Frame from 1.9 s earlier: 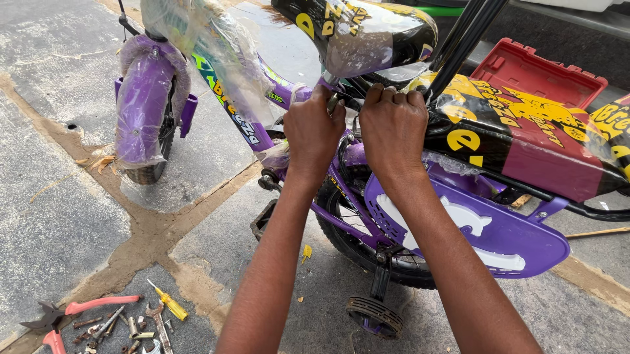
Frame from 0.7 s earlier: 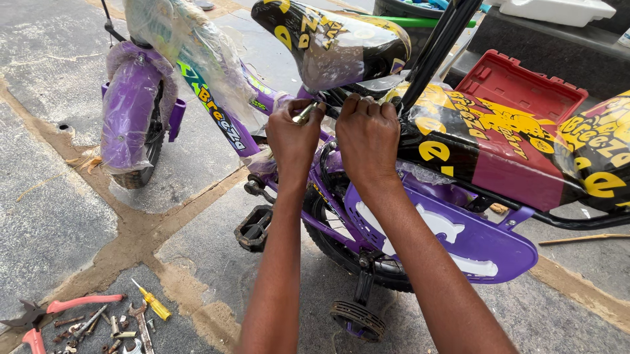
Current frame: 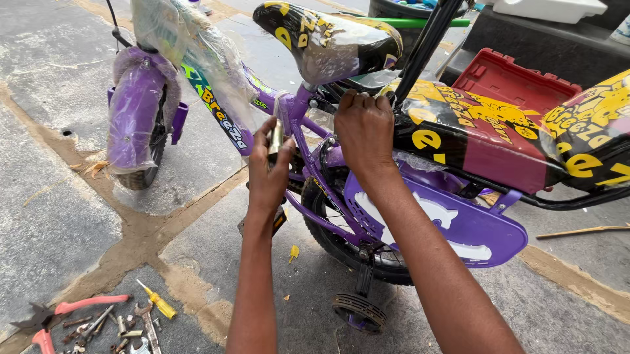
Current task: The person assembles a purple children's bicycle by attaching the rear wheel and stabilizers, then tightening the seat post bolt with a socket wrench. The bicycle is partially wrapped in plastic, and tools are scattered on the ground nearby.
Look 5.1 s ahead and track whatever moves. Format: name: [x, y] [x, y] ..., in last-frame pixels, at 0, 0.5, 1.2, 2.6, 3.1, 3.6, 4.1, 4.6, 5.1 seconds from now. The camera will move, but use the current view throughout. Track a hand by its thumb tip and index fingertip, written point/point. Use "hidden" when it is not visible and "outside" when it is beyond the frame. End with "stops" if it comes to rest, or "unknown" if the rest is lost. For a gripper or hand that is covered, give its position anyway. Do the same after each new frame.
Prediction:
metal socket wrench: [276, 141] [303, 119] [306, 117] [306, 108] [304, 110] [303, 112] [301, 106] [288, 132] [277, 152]
left hand: [290, 146]/[276, 124] [312, 124]/[304, 104] [316, 118]/[307, 97] [300, 95]/[307, 96] [308, 105]/[304, 100] [311, 107]/[308, 98] [311, 103]/[312, 91] [315, 115]/[308, 88] [283, 144]/[289, 130]

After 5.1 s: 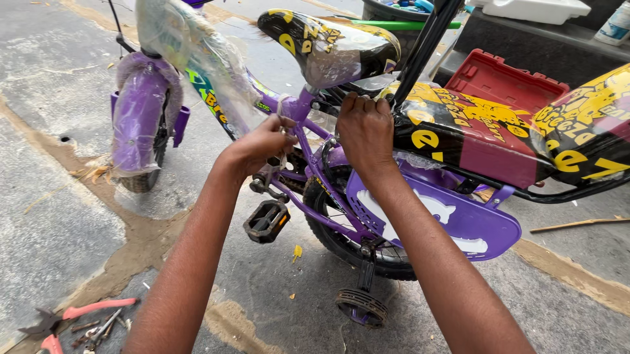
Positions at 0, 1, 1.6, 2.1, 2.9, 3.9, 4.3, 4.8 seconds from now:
metal socket wrench: [280, 152] [311, 116] [289, 107] hidden hidden hidden hidden hidden
left hand: [285, 144]/[291, 131] [319, 112]/[305, 95] [292, 84]/[290, 93] [294, 71]/[306, 100] [307, 92]/[304, 108] [309, 88]/[305, 106] [319, 82]/[298, 89] [316, 81]/[296, 80]
right hand: [355, 113]/[358, 97] [352, 112]/[356, 97] [352, 112]/[356, 97] [351, 111]/[354, 103] [349, 112]/[352, 99] [325, 121]/[327, 93] [327, 114]/[329, 90] [323, 119]/[325, 102]

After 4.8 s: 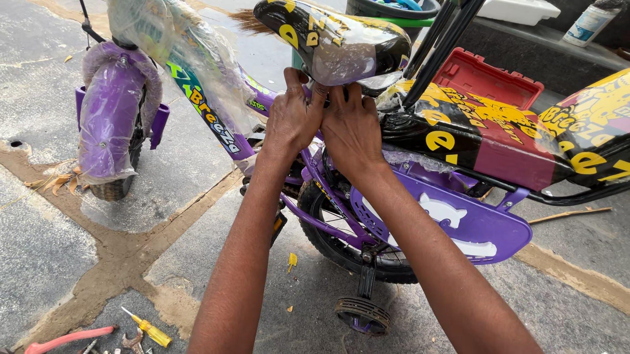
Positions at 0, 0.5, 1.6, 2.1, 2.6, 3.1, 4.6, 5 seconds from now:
metal socket wrench: hidden [294, 119] [310, 113] [311, 120] [306, 112] [253, 141] [302, 118] [308, 114]
left hand: [326, 80]/[301, 79] [311, 110]/[304, 101] [318, 120]/[321, 96] [320, 121]/[325, 89] [317, 113]/[308, 93] [259, 130]/[261, 143] [313, 100]/[308, 113] [312, 107]/[307, 113]
right hand: [331, 120]/[333, 103] [318, 113]/[314, 101] [356, 115]/[347, 99] [358, 118]/[350, 102] [356, 116]/[349, 103] [358, 115]/[352, 103] [351, 112]/[350, 104] [351, 114]/[348, 103]

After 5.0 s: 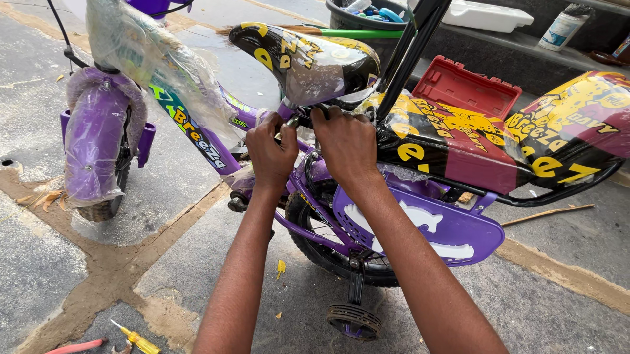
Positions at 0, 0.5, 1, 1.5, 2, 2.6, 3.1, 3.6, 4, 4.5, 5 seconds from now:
metal socket wrench: [286, 129] [286, 129] [284, 129] [286, 128] [273, 111] [285, 134] stops
left hand: [289, 123]/[285, 128] [289, 125]/[283, 128] [292, 125]/[287, 123] [295, 133]/[290, 121] [288, 108]/[283, 115] [295, 129]/[288, 124] [299, 128]/[291, 118] [304, 125]/[278, 93] [289, 132]/[273, 93] [292, 118]/[276, 101] [293, 119]/[278, 107]

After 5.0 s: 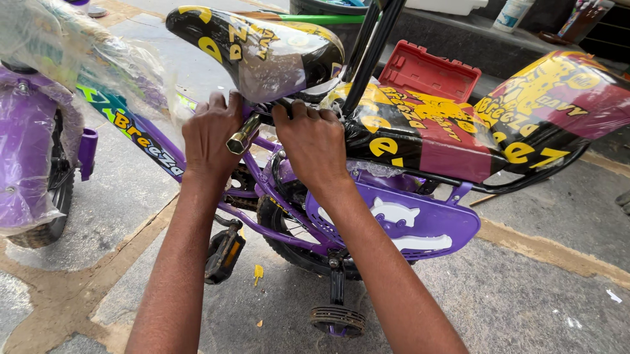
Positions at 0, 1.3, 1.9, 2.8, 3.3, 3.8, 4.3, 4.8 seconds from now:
metal socket wrench: [244, 134] [244, 134] [244, 134] [244, 131] [256, 130] [249, 135] [256, 132] [257, 122]
left hand: [251, 116]/[233, 102] [249, 114]/[227, 98] [246, 125]/[234, 103] [236, 134]/[235, 91] [236, 141]/[228, 111] [235, 124]/[227, 105] [236, 159]/[230, 106] [243, 142]/[236, 104]
right hand: [294, 124]/[288, 117] [290, 123]/[283, 113] [268, 151]/[232, 116] [241, 151]/[236, 136] [247, 153]/[244, 144] [265, 163]/[251, 148] [254, 165]/[250, 161] [252, 147]/[244, 142]

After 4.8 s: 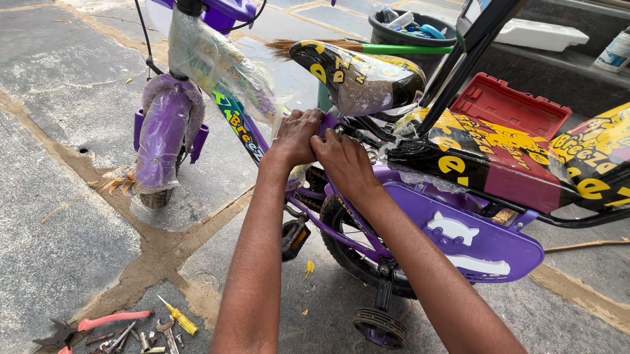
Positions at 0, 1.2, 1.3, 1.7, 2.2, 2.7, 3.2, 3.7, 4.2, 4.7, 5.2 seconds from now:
metal socket wrench: [338, 133] [336, 131] [335, 130] [337, 131] [336, 134] [335, 150] [336, 148] [333, 143] [327, 132] [333, 141] [339, 142]
left hand: [321, 148]/[321, 117] [322, 142]/[321, 117] [323, 147]/[320, 117] [328, 156]/[319, 109] [314, 142]/[320, 120] [327, 154]/[321, 115] [326, 145]/[323, 122] [320, 144]/[330, 129] [318, 151]/[323, 138] [315, 155]/[325, 133] [316, 153]/[328, 134]
right hand: [330, 153]/[325, 148] [331, 152]/[323, 144] [328, 152]/[322, 143] [331, 153]/[323, 145] [327, 154]/[320, 148] [338, 152]/[328, 142] [336, 152]/[332, 136] [342, 152]/[335, 125] [368, 135]/[379, 130] [375, 130]/[380, 132] [380, 132]/[386, 129]

